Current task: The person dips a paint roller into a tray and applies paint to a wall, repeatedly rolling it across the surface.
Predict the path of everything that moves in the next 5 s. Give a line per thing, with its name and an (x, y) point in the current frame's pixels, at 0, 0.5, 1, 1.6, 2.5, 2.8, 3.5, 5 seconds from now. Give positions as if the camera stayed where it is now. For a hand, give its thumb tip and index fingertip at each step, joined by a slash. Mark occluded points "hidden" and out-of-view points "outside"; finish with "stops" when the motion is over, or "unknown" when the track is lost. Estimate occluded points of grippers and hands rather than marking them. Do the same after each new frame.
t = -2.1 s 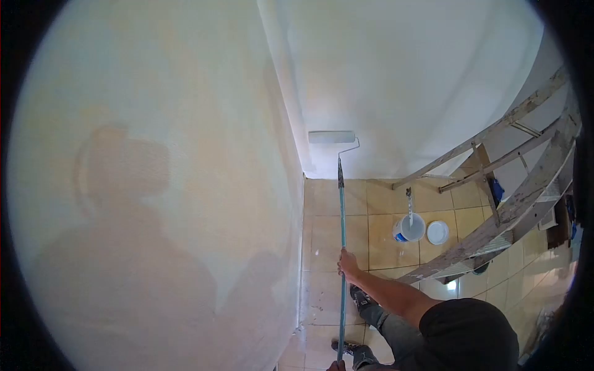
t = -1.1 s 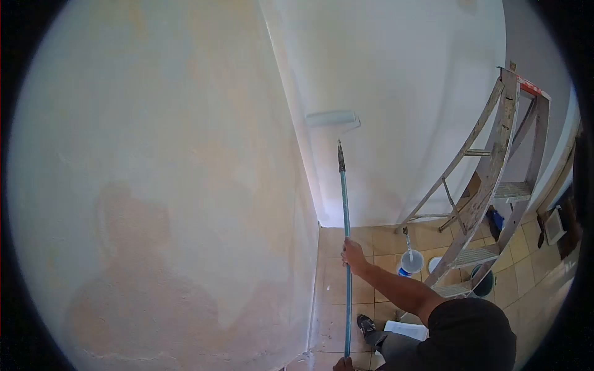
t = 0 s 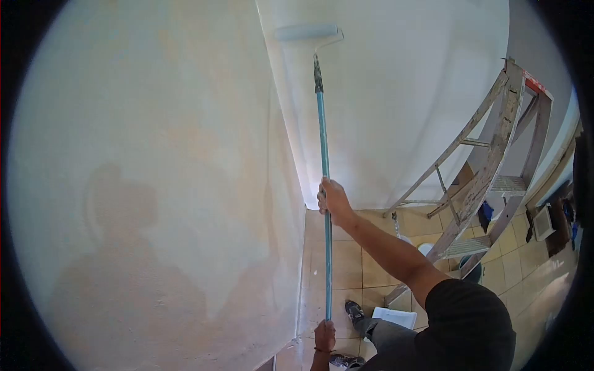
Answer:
paint roller with teal extension pole: (324, 147) (329, 207) (326, 230) (324, 238) (325, 241) (322, 231) (317, 186) (317, 103)
left hand: (329, 322)/(332, 327) (329, 349)/(330, 355) (318, 353)/(320, 358) (319, 333)/(319, 341) (317, 349)/(317, 350) (312, 353)/(311, 354) (308, 344)/(309, 341) (322, 304)/(327, 312)
right hand: (324, 178)/(323, 190) (328, 230)/(326, 240) (324, 248)/(322, 256) (320, 253)/(322, 258) (316, 259)/(319, 260) (313, 256)/(316, 257) (304, 224)/(310, 224) (313, 142)/(316, 151)

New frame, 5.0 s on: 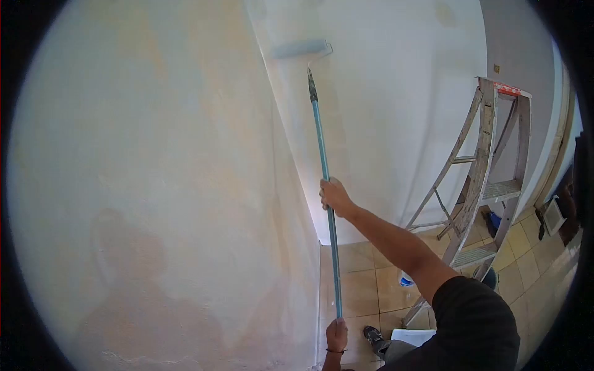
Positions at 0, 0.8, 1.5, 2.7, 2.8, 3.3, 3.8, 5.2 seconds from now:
paint roller with teal extension pole: (322, 148) (321, 183) (303, 116) (336, 245) (336, 249) (337, 266) (336, 268) (349, 230)
left hand: (339, 319)/(344, 327) (329, 336)/(334, 343) (324, 300)/(330, 310) (341, 365)/(344, 369) (340, 366)/(343, 370) (336, 363)/outside (334, 344)/(334, 353) (353, 365)/(357, 370)
right hand: (321, 181)/(324, 188) (318, 215)/(321, 220) (302, 145)/(304, 152) (334, 268)/(334, 272) (333, 272)/(334, 276) (334, 282)/(333, 286) (334, 282)/(334, 284) (347, 255)/(349, 261)

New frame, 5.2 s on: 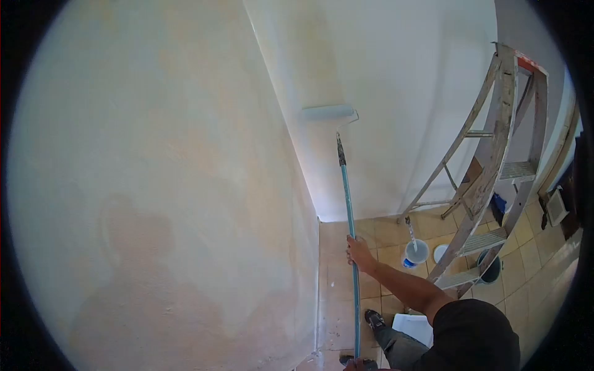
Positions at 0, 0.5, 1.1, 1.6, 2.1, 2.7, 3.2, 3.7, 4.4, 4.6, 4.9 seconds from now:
paint roller with teal extension pole: (350, 208) (348, 150) (339, 55) (365, 126) (365, 200) (361, 234) (360, 246) (357, 249) (363, 245) (364, 241) (369, 227)
left hand: (353, 359)/(358, 365) (367, 342)/(368, 348) (390, 292)/(393, 299) (397, 299)/(401, 305) (378, 333)/(380, 339) (366, 349)/(365, 354) (366, 340)/(365, 348) (362, 319)/(362, 329) (370, 339)/(369, 345) (373, 342)/(372, 348) (376, 346)/(375, 352)
right hand: (348, 237)/(351, 245) (350, 183)/(352, 195) (345, 89)/(347, 105) (371, 157)/(373, 172) (368, 227)/(368, 238) (360, 253)/(360, 262) (358, 261)/(359, 268) (354, 262)/(355, 267) (359, 261)/(362, 266) (361, 259)/(364, 265) (366, 250)/(369, 257)

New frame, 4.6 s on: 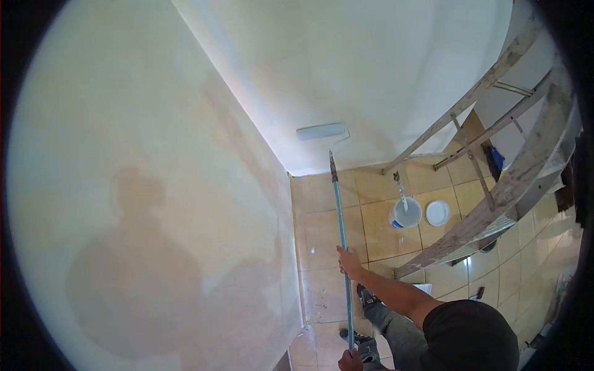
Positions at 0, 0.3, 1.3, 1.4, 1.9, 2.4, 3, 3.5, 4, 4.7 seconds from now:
paint roller with teal extension pole: (341, 221) (345, 216) outside outside hidden hidden (357, 149) (345, 211) (345, 218) (343, 213)
left hand: (356, 347)/(356, 351) (358, 360)/(358, 363) (378, 362)/(376, 359) (380, 362)/(379, 359) (408, 361)/(406, 358) (411, 343)/(410, 343) (370, 355)/(371, 357) (356, 363)/(357, 366) (357, 348)/(356, 354) (353, 314)/(352, 322)
right hand: (337, 247)/(342, 253) (341, 250)/(346, 259) (381, 85)/(381, 137) (381, 21)/(387, 84) unknown

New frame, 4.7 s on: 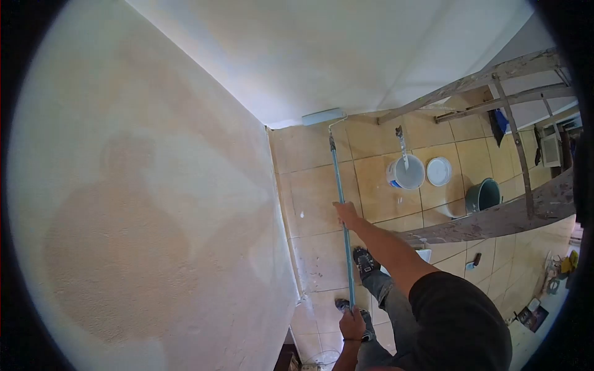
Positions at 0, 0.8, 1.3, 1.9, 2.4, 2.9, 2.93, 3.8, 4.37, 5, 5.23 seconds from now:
paint roller with teal extension pole: (339, 182) (332, 213) (322, 238) (279, 229) (202, 297) hidden hidden (152, 144) hidden hidden hidden
left hand: (356, 307)/(356, 314) (349, 349)/(343, 348) (346, 365)/(335, 356) (345, 370)/(341, 364) outside outside outside (347, 351)/(339, 339) (317, 365)/(328, 360) outside (317, 369)/(328, 365)
right hand: (333, 203)/(338, 209) (324, 257)/(332, 259) (319, 305)/(325, 306) (295, 325)/(302, 318) (279, 349)/(296, 341) unknown

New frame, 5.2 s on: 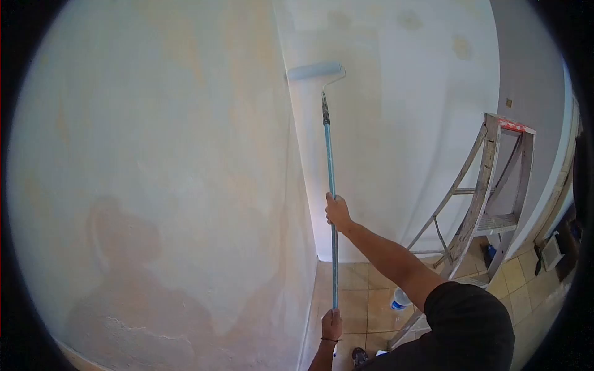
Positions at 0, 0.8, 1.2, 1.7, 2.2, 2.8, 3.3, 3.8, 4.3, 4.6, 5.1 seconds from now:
paint roller with teal extension pole: (330, 167) (336, 249) (332, 266) (331, 262) (333, 266) (331, 278) (331, 279) (333, 284) (330, 280) (330, 281) (335, 284)
left hand: (336, 309)/(339, 317) (328, 364)/(329, 369) (321, 367)/outside (318, 366)/outside (324, 365)/outside (327, 353)/(326, 361) (328, 343)/(327, 351) (335, 347)/(335, 355) (327, 341)/(325, 350) (329, 343)/(327, 351) (338, 351)/(337, 358)
right hand: (328, 193)/(329, 203) (332, 270)/(331, 277) (328, 282)/(327, 289) (327, 279)/(327, 286) (330, 283)/(330, 289) (329, 291)/(330, 296) (328, 291)/(330, 296) (330, 297)/(331, 301) (326, 293)/(329, 296) (326, 293)/(330, 296) (332, 297)/(335, 300)

